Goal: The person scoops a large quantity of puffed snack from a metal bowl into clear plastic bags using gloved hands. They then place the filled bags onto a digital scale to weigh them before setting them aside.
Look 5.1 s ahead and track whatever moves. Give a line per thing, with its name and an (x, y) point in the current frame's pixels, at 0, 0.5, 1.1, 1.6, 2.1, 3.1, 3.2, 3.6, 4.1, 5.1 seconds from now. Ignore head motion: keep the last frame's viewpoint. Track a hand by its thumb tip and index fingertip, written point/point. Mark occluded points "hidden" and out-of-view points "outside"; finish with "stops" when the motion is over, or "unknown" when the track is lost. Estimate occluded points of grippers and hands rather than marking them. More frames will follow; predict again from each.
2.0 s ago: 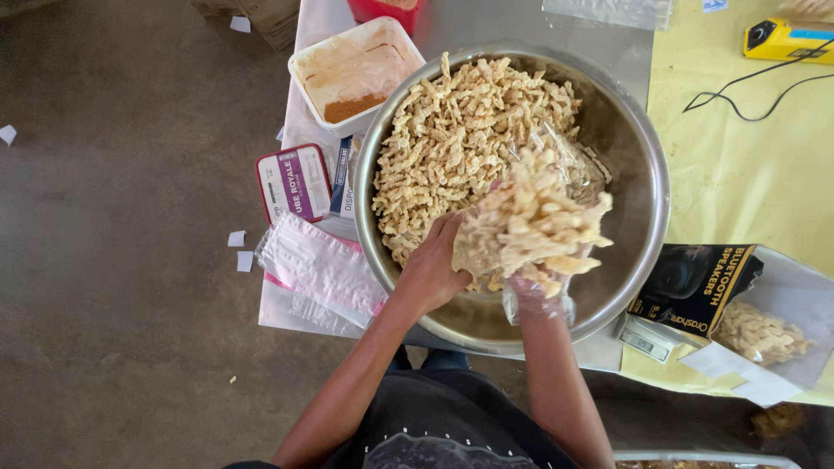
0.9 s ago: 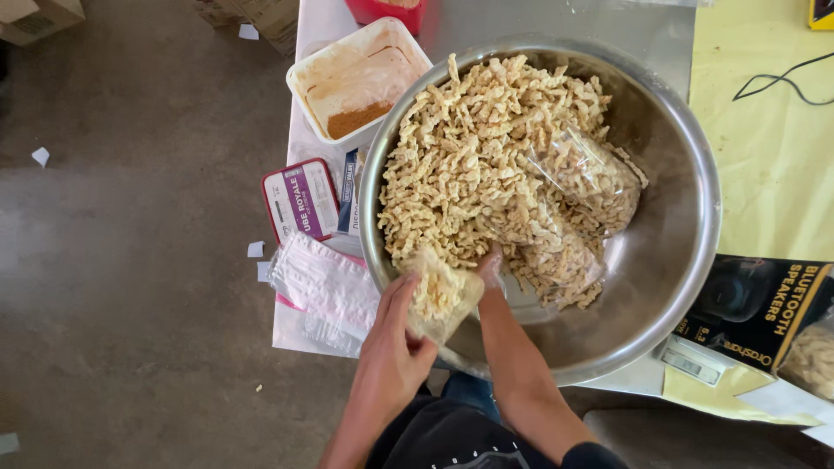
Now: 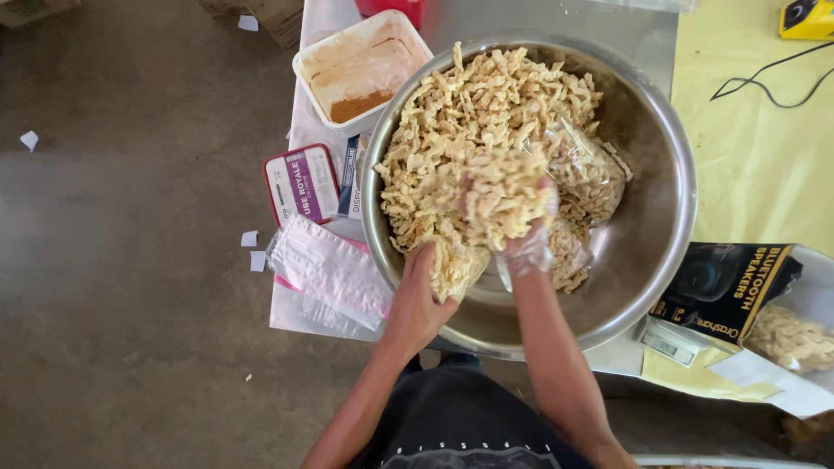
clear plastic bag of puffed snacks: (455, 267) (470, 258) (465, 268) (618, 247) (580, 195) stops
clear plastic bag of puffed snacks: hidden hidden hidden hidden hidden (346, 294) (345, 300) (303, 294) (314, 236) (320, 242)
left hand: (453, 297)/(430, 240) (472, 299)/(441, 235) (440, 291)/(436, 245) (611, 280)/(633, 218) (473, 209)/(471, 198) (332, 306)/(308, 315) (336, 312)/(322, 320) (322, 282)/(304, 273) (343, 225)/(342, 219) (316, 225)/(306, 233)
right hand: (546, 182)/(501, 163) (530, 240)/(511, 214) (524, 234)/(519, 235) (514, 305)/(517, 302) (515, 305)/(512, 305) (490, 309)/(491, 306) (489, 306)/(490, 306) (492, 303)/(491, 299) (477, 312)/(481, 309) (480, 284)/(478, 285)

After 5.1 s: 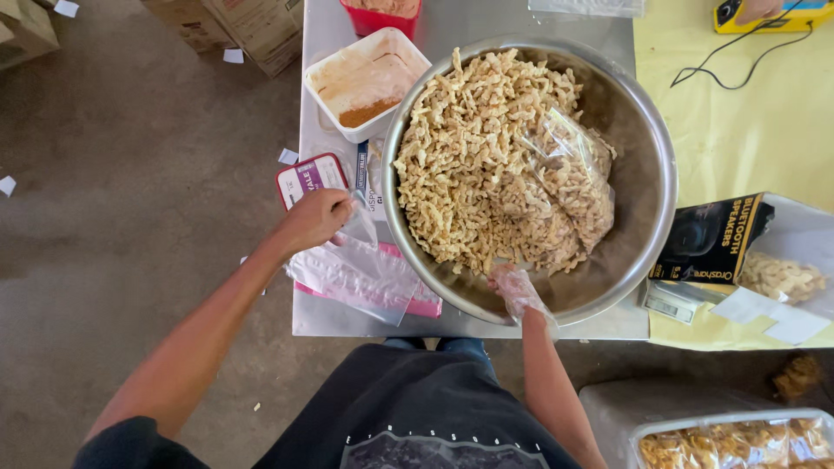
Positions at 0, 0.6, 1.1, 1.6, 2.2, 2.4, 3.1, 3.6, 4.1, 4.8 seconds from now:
clear plastic bag of puffed snacks: (354, 228) (401, 221) (447, 202) (479, 212) (507, 222) (493, 232) (463, 225) (460, 234) (469, 228) (483, 227)
left hand: (350, 213)/(341, 222) (387, 202)/(393, 216) (423, 212)/(418, 197) (464, 215)/(469, 192) (498, 246)/(490, 197) (492, 251)/(476, 204) (453, 251)/(432, 202) (451, 271)/(431, 219) (469, 252)/(445, 203) (484, 256)/(454, 212)
right hand: (492, 268)/(490, 269) (487, 224)/(466, 215) (495, 193)/(471, 185) (617, 176)/(573, 151) (572, 190)/(562, 173) (506, 211)/(513, 180) (499, 237)/(481, 242) (456, 192)/(437, 190) (539, 164)/(509, 158) (484, 146)/(486, 133)

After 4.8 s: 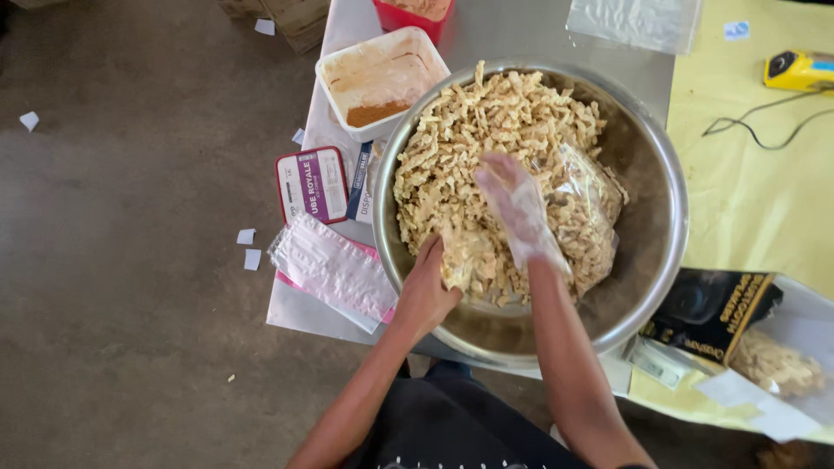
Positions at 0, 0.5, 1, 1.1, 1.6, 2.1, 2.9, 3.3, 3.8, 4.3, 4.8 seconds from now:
clear plastic bag of puffed snacks: (465, 262) (433, 266) (442, 273) (438, 272) (423, 267) (459, 264) (455, 255) (447, 257) (433, 258) (482, 259) (489, 256)
left hand: (461, 292)/(439, 240) (428, 292)/(407, 241) (431, 307)/(418, 249) (430, 307)/(416, 248) (416, 307)/(399, 254) (459, 288)/(438, 231) (450, 277)/(434, 234) (437, 283)/(418, 231) (426, 286)/(405, 236) (473, 285)/(463, 226) (495, 279)/(481, 235)
right hand: (476, 181)/(484, 163) (441, 222)/(441, 205) (480, 257)/(460, 259) (467, 235)/(447, 235) (463, 198)/(442, 196) (553, 205)/(525, 190) (519, 256)/(510, 257) (501, 257)/(485, 254) (481, 214)/(462, 212) (591, 226)/(562, 204) (515, 250)/(522, 227)

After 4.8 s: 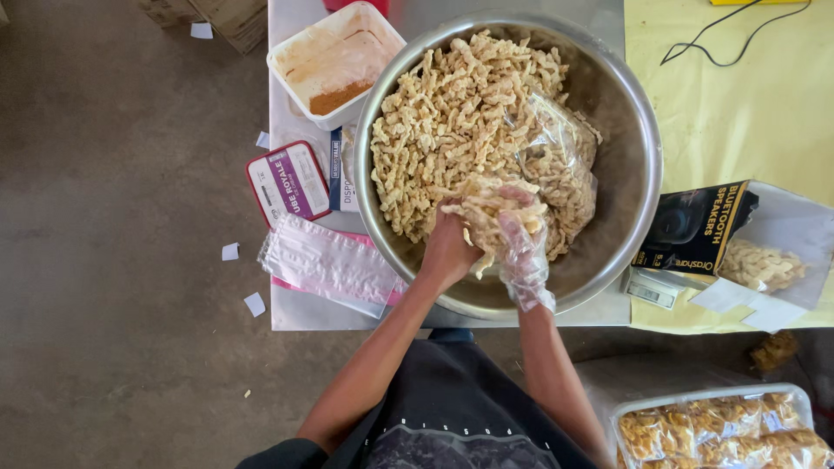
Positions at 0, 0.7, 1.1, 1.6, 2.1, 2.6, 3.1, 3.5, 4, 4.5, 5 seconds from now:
clear plastic bag of puffed snacks: (480, 228) (491, 223) (484, 227) (476, 225) (445, 228) (462, 247) (477, 252) (463, 235) (528, 233) (563, 270) (560, 272)
clear plastic bag of puffed snacks: (761, 266) (761, 266) (761, 266) (761, 266) (761, 266) (761, 266) (761, 266) (761, 266) (761, 266) (746, 239) (740, 233)
left hand: (490, 249)/(468, 209) (476, 257)/(458, 201) (480, 256)/(454, 202) (471, 254)/(450, 202) (423, 260)/(433, 218) (447, 276)/(432, 216) (476, 281)/(455, 224) (444, 247)/(442, 209) (510, 248)/(499, 199) (544, 294)/(519, 254) (543, 307)/(515, 265)
right hand: (504, 217)/(508, 194) (509, 234)/(501, 230) (502, 236)/(506, 218) (486, 234)/(485, 227) (499, 269)/(482, 251) (501, 272)/(489, 264) (489, 264)/(499, 260) (567, 288)/(568, 280) outside (779, 230)/(786, 223) (751, 243)/(759, 227)

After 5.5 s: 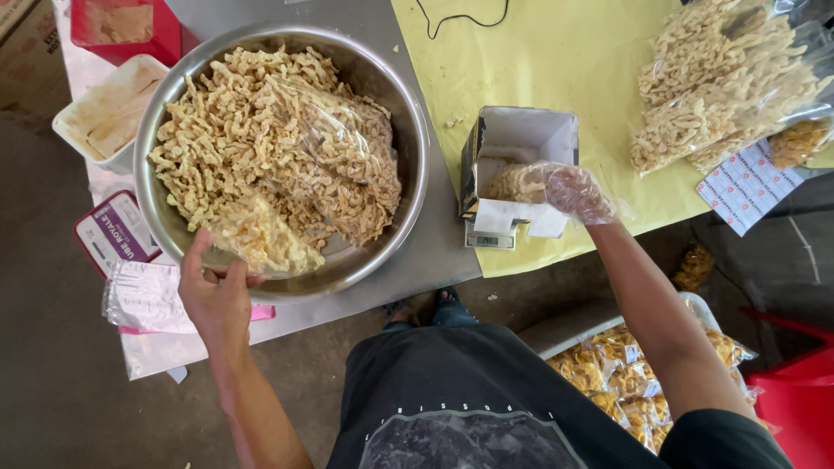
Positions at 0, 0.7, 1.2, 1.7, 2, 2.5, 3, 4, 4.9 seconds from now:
clear plastic bag of puffed snacks: (265, 237) (252, 241) (260, 237) (288, 203) (331, 194) (476, 155) (606, 87) (555, 132) (535, 173)
clear plastic bag of puffed snacks: (524, 182) (516, 184) (516, 184) (516, 184) (516, 184) (546, 183) (722, 71) (672, 68) (672, 68)
left hand: (242, 264)/(209, 232) (236, 264)/(206, 230) (230, 264)/(208, 225) (266, 227)/(243, 179) (310, 218)/(291, 169) (444, 176)/(443, 112) (569, 100)/(575, 26) (533, 147)/(549, 106) (528, 172)/(546, 150)
right hand: (530, 190)/(530, 182) (507, 174)/(512, 149) (530, 204)/(530, 197) (587, 213)/(588, 206) (555, 195)/(568, 196) (597, 152)/(591, 167) (792, 13)/(796, 21) (765, 60)/(729, 68) (635, 146)/(607, 147)

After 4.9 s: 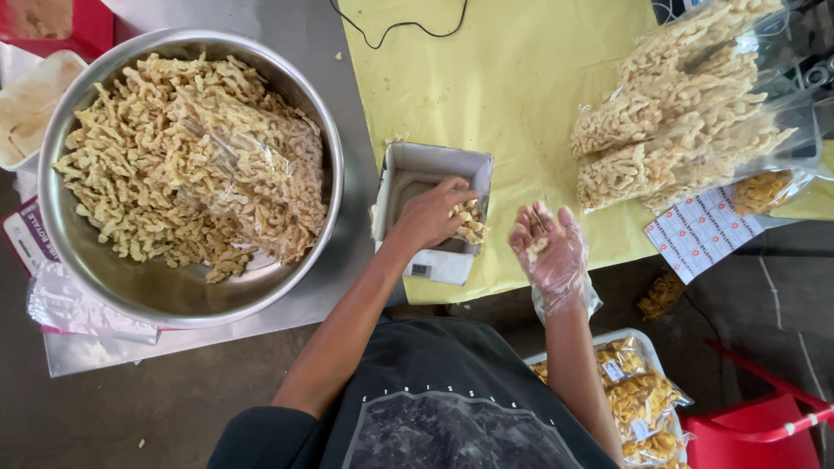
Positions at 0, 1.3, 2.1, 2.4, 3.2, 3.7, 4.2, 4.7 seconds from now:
clear plastic bag of puffed snacks: (463, 221) (431, 247) stops
left hand: (455, 219)/(478, 195) (415, 227)/(409, 211) (26, 187)/(48, 185) outside outside/(5, 169) (3, 193)/(18, 190) (25, 176)/(34, 160) (198, 294)/(213, 299)
right hand: (568, 203)/(539, 200) (496, 152)/(427, 105) outside outside outside outside outside (327, 260)/(325, 245)

